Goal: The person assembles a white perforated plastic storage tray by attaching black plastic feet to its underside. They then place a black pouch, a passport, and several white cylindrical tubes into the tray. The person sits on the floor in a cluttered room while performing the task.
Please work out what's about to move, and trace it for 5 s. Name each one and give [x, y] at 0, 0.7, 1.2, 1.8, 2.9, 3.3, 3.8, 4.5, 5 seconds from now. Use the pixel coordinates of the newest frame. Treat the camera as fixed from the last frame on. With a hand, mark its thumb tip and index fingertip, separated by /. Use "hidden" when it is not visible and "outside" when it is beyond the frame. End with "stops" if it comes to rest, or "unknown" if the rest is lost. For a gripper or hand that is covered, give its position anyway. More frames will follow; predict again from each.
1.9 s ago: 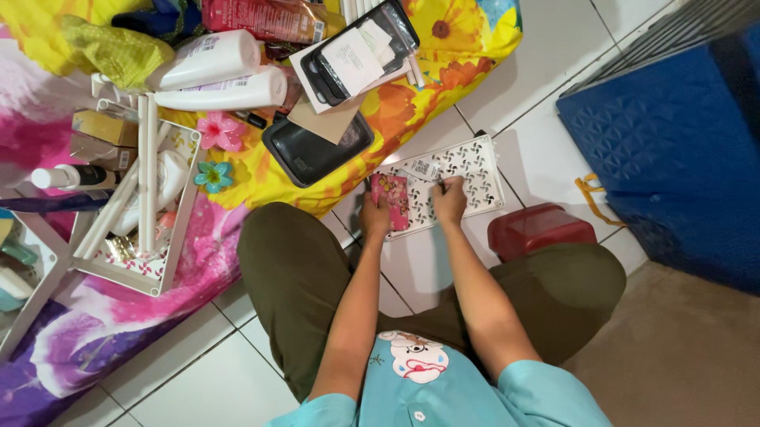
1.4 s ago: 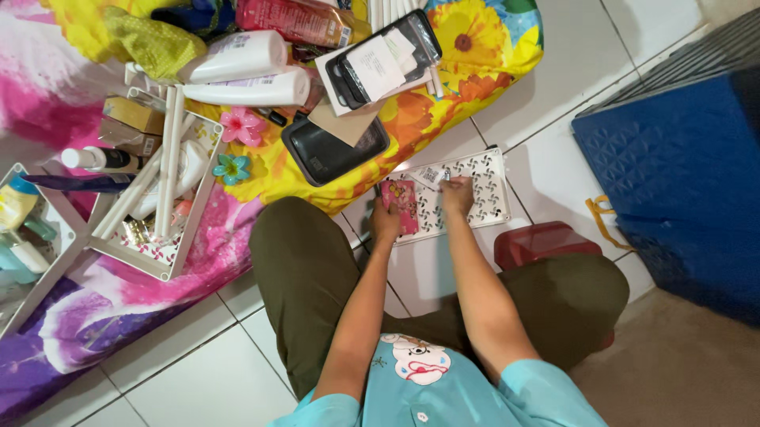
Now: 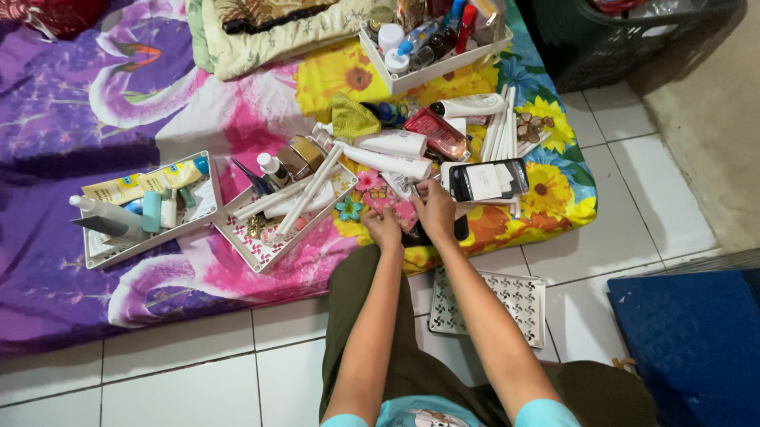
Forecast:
white perforated plastic tray: [489, 306] [489, 306] [489, 306] [506, 312] [504, 302] [496, 289] [480, 293] stops
black caster wheel: hidden hidden hidden [476, 336] [589, 317] [566, 299] [533, 290] [502, 231] [492, 234]
black caster wheel: hidden hidden hidden hidden hidden hidden [508, 337] [551, 279] [555, 280]
black caster wheel: [546, 279] [546, 279] [546, 279] [546, 279] [484, 325] hidden hidden hidden hidden
black caster wheel: hidden hidden hidden hidden [497, 340] [490, 333] [476, 337] [462, 323] [461, 324]
left hand: [386, 201]/[375, 205] [404, 229]/[379, 216] [454, 290]/[439, 275] [480, 296]/[469, 298] [535, 314]/[531, 296] [525, 302]/[520, 287] [515, 286]/[509, 264] [484, 264]/[478, 249] [482, 264]/[474, 250]
right hand: [411, 197]/[421, 188] [423, 219]/[428, 210] [488, 290]/[488, 282] [472, 322]/[480, 302] [575, 312]/[589, 295] [556, 296]/[569, 295] [540, 287]/[532, 294] [494, 231]/[507, 217] [486, 242]/[504, 221]

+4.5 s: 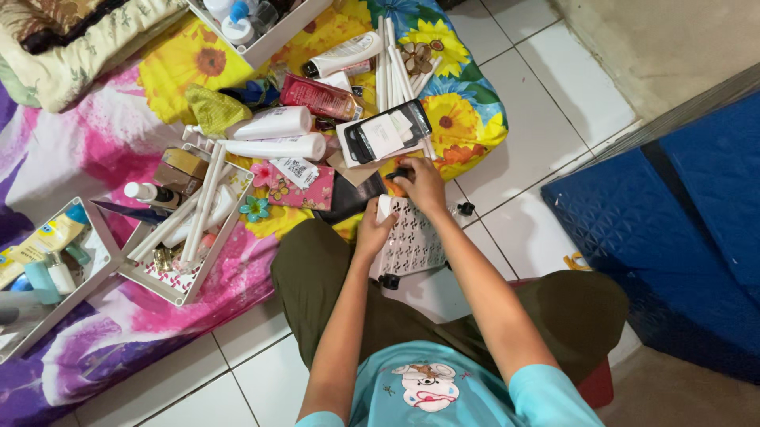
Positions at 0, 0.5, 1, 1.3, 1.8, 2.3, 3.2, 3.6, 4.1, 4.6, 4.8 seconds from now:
white perforated plastic tray: [412, 236] [415, 238] [431, 238] [437, 233] [430, 233] [440, 232] [419, 236] [421, 231] [419, 245] [425, 255] [423, 254]
black caster wheel: [465, 209] [470, 208] [510, 217] [509, 219] [508, 222] [492, 208] [485, 208] hidden hidden hidden hidden
black caster wheel: hidden hidden [480, 274] [474, 262] hidden hidden [462, 200] [467, 200] [437, 213] [438, 226] [440, 228]
black caster wheel: [389, 281] [390, 281] [383, 283] [378, 268] [395, 277] [413, 287] [433, 275] [431, 267] hidden hidden hidden
left hand: [396, 215]/[388, 200] [394, 215]/[386, 202] [400, 213]/[397, 202] [415, 227]/[408, 205] [444, 238]/[434, 223] [439, 238]/[430, 224] [410, 235]/[404, 211] [414, 238]/[409, 217] [430, 231]/[418, 214] stops
right hand: [394, 177]/[402, 159] [390, 191]/[402, 163] [459, 225]/[457, 202] [480, 234]/[476, 213] [449, 238]/[443, 216] [481, 209]/[498, 198] [473, 204]/[482, 200] [457, 207]/[468, 195] [436, 218]/[444, 205] [432, 220]/[438, 228] [439, 214]/[436, 224]

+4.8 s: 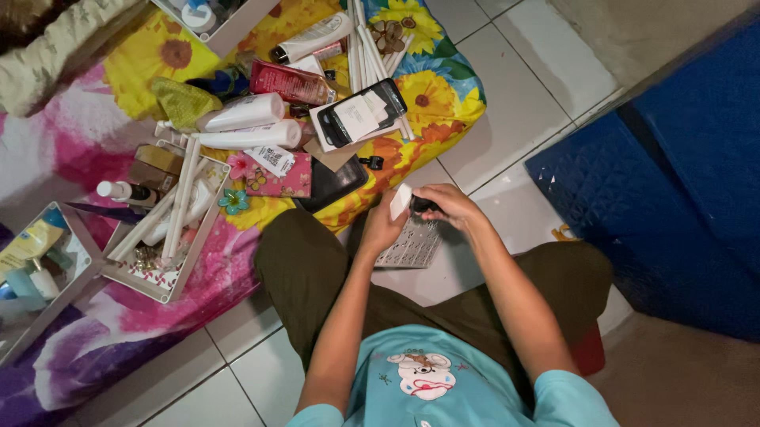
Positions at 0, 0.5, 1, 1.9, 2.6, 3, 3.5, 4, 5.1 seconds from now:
white perforated plastic tray: [405, 232] [402, 221] [410, 217] [412, 205] [423, 204] [414, 208] [407, 210] [406, 209] [387, 227]
black caster wheel: hidden [439, 204] [453, 207] hidden hidden hidden [442, 215] [446, 215] [433, 188]
black caster wheel: [422, 205] [446, 194] [458, 193] [439, 195] [462, 198] [451, 204] [439, 210] [431, 210] [432, 185]
black caster wheel: hidden hidden hidden [466, 173] [465, 175] [433, 199] [441, 198] [445, 197] [428, 178]
left hand: [406, 212]/[397, 192] [393, 205]/[385, 194] [392, 210]/[385, 199] [412, 217]/[403, 204] [418, 220]/[411, 207] [420, 208]/[410, 202] [415, 210]/[404, 204] [413, 208]/[409, 202] [382, 203]/[376, 186]
right hand: [416, 189]/[414, 200] [433, 191]/[434, 191] [448, 198]/[448, 185] [428, 202]/[429, 182] [457, 177]/[469, 167] [424, 206]/[432, 190] [425, 199]/[423, 206] [428, 199]/[424, 208] [434, 165]/[433, 166]

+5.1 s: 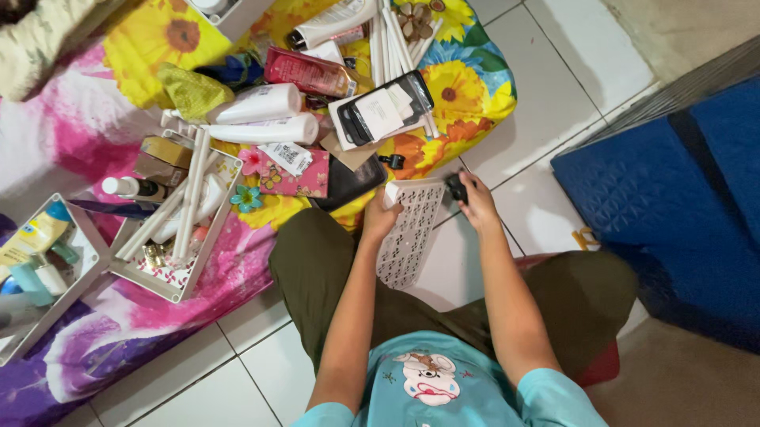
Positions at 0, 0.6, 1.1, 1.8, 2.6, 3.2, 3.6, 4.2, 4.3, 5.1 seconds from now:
white perforated plastic tray: [407, 231] [414, 235] [418, 235] [462, 231] [466, 226] [456, 218] [448, 217] [447, 209] [443, 214] [441, 228]
black caster wheel: [460, 193] [450, 221] [462, 218] [469, 228] [487, 250] stops
black caster wheel: [456, 187] [459, 218] [468, 218] hidden hidden [483, 235] [483, 235] [483, 235] hidden hidden
black caster wheel: [452, 180] [466, 212] [470, 207] [485, 219] [495, 220] [486, 206] [480, 205] [475, 198] [470, 198] [464, 211]
left hand: [402, 205]/[397, 187] [411, 207]/[405, 190] [418, 210]/[413, 191] [462, 222]/[458, 181] [470, 228]/[465, 181] [467, 215]/[457, 172] [458, 212]/[446, 171] [454, 213]/[446, 174] [452, 210]/[442, 171] [450, 217]/[445, 176]
right hand: [460, 167]/[458, 168] [459, 203]/[464, 204] [471, 198]/[474, 196] [476, 225]/[485, 206] [484, 227]/[495, 205] [486, 212]/[489, 192] [474, 225]/[488, 193] [484, 205]/[486, 184] [473, 219]/[480, 192] [454, 222]/[472, 198]

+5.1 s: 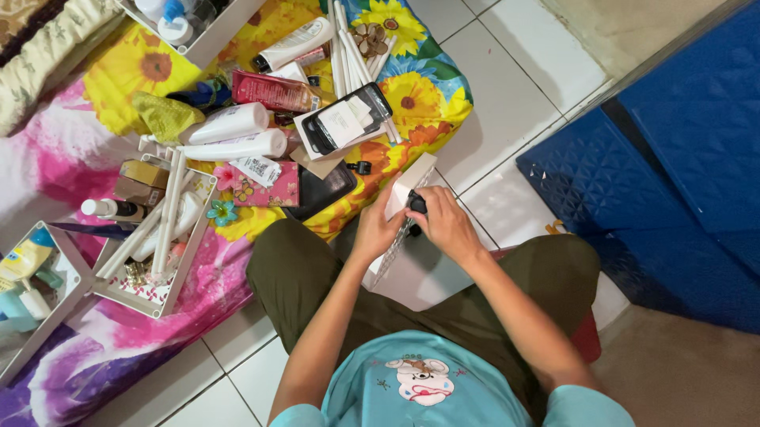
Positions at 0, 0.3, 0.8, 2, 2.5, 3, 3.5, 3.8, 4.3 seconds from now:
black caster wheel: hidden hidden hidden [432, 218] [443, 208] [444, 200] [426, 207] [410, 204] [407, 202]
black caster wheel: [417, 203] [422, 199] [407, 197] [371, 198] [379, 215] [373, 259] [380, 280] [385, 282] [393, 283]
left hand: [406, 211]/[397, 172] [408, 210]/[400, 172] [394, 209]/[382, 173] [372, 201]/[364, 181] [385, 211]/[379, 189] [367, 241]/[388, 218] [394, 222]/[390, 197] stops
right hand: [409, 215]/[422, 190] [416, 199]/[424, 191] [403, 214]/[412, 185] [409, 215]/[410, 212] [432, 199]/[435, 186] [434, 213]/[436, 189] [415, 208]/[417, 194] [413, 213]/[416, 191] [406, 210]/[421, 194]

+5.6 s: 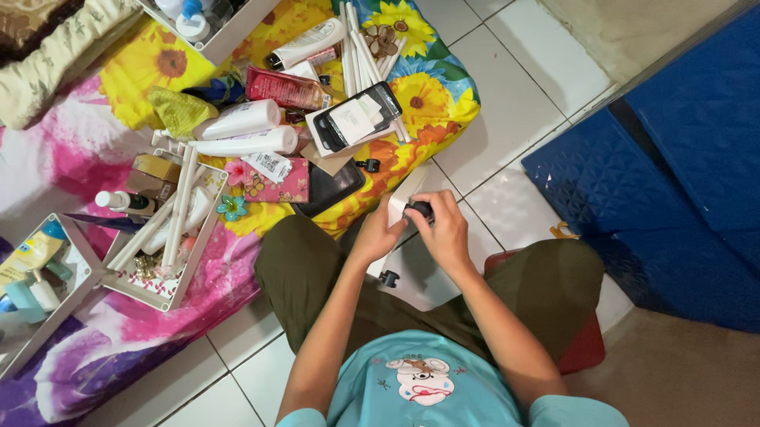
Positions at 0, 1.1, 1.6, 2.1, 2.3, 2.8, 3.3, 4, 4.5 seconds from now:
white perforated plastic tray: [397, 223] [394, 230] [398, 234] [403, 245] [402, 240] [390, 235] [386, 232] [393, 220] [415, 219]
black caster wheel: [420, 211] [416, 213] [413, 210] [423, 210] [425, 208] [410, 205] [413, 207] [386, 208] [374, 232]
black caster wheel: [388, 279] [387, 283] [397, 281] [402, 295] [401, 287] [386, 284] [379, 283] [359, 270] [366, 259]
left hand: [405, 222]/[392, 194] [405, 221]/[391, 186] [406, 218]/[396, 192] [414, 227]/[404, 203] [414, 224]/[403, 203] [402, 219]/[387, 191] [402, 222]/[393, 196] [377, 215]/[380, 194] [365, 223]/[379, 206]
right hand: [409, 212]/[417, 199] [419, 212]/[418, 216] [417, 228]/[415, 196] [417, 212]/[430, 210] [421, 211]/[426, 199] [410, 218]/[409, 191] [406, 218]/[419, 195] [419, 192]/[421, 173] [452, 203]/[446, 185]

